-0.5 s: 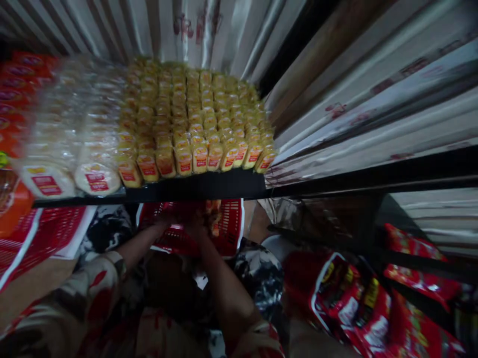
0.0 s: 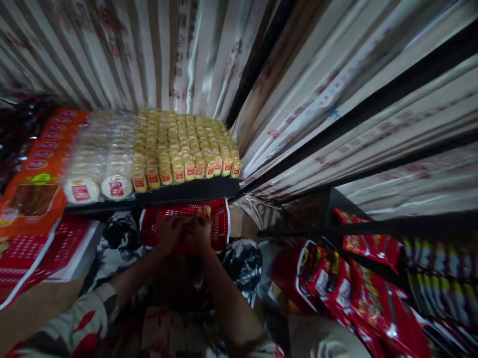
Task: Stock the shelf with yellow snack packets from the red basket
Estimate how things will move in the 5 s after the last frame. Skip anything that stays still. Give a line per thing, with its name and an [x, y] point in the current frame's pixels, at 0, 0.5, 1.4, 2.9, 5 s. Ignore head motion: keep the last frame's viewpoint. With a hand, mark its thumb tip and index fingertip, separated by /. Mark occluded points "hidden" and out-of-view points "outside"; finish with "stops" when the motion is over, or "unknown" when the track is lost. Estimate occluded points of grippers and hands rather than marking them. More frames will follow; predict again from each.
yellow snack packet: hidden [199, 221] [202, 213] [230, 162] hidden
left hand: [179, 221]/[182, 220] [187, 235]/[194, 232] [195, 213]/[194, 202] [230, 167]/[233, 160] [197, 233]/[198, 231]

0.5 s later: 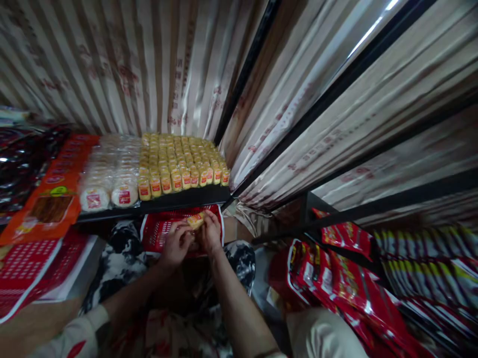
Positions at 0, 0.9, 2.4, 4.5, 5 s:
yellow snack packet: [196, 221] [199, 215] [219, 172] hidden hidden
left hand: [187, 232]/[192, 230] [193, 214]/[191, 206] [220, 175]/[221, 170] [194, 238]/[195, 237] unknown
right hand: [204, 216]/[206, 213] [209, 221]/[208, 215] [219, 196]/[221, 180] unknown

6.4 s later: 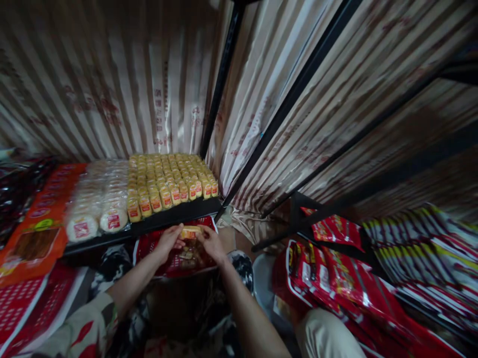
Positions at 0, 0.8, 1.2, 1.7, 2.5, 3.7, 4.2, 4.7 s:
yellow snack packet: [189, 233] [195, 215] [200, 190] stops
left hand: [185, 224]/[185, 230] [191, 214]/[192, 208] [199, 195]/[202, 191] [201, 191]/[203, 188] [196, 203]/[203, 195] [193, 207]/[198, 197] stops
right hand: [197, 233]/[196, 228] [204, 223]/[206, 214] [202, 215]/[199, 202] [203, 210]/[201, 196] [202, 207]/[202, 192] [199, 206]/[200, 193] stops

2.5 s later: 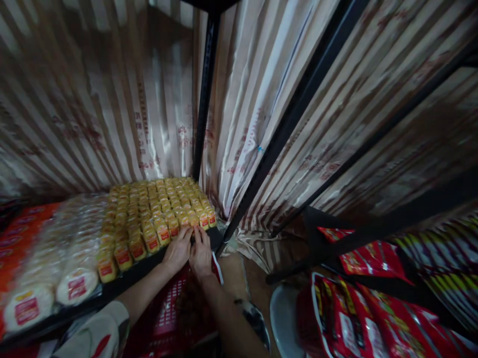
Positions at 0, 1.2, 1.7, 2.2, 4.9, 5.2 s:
right hand: [195, 246]/[195, 226] [192, 243]/[192, 226] [191, 242]/[190, 225] [192, 242]/[189, 226] [188, 298]/[192, 295] [192, 305]/[196, 297]

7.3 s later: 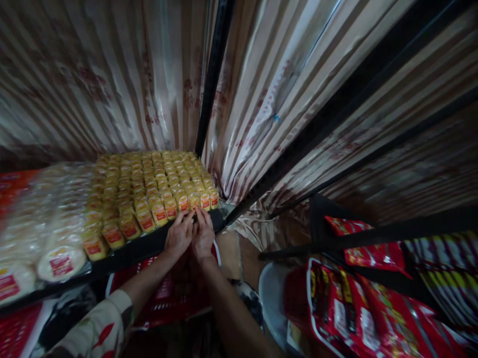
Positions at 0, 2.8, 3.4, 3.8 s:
yellow snack packet: hidden [187, 266] [182, 224] [183, 213]
left hand: [190, 222]/[194, 211] [188, 275]/[186, 268] [179, 232]/[179, 225] [181, 219]/[180, 212]
right hand: [196, 223]/[196, 208] [189, 279]/[193, 263] [192, 244]/[191, 227] [191, 236]/[186, 217]

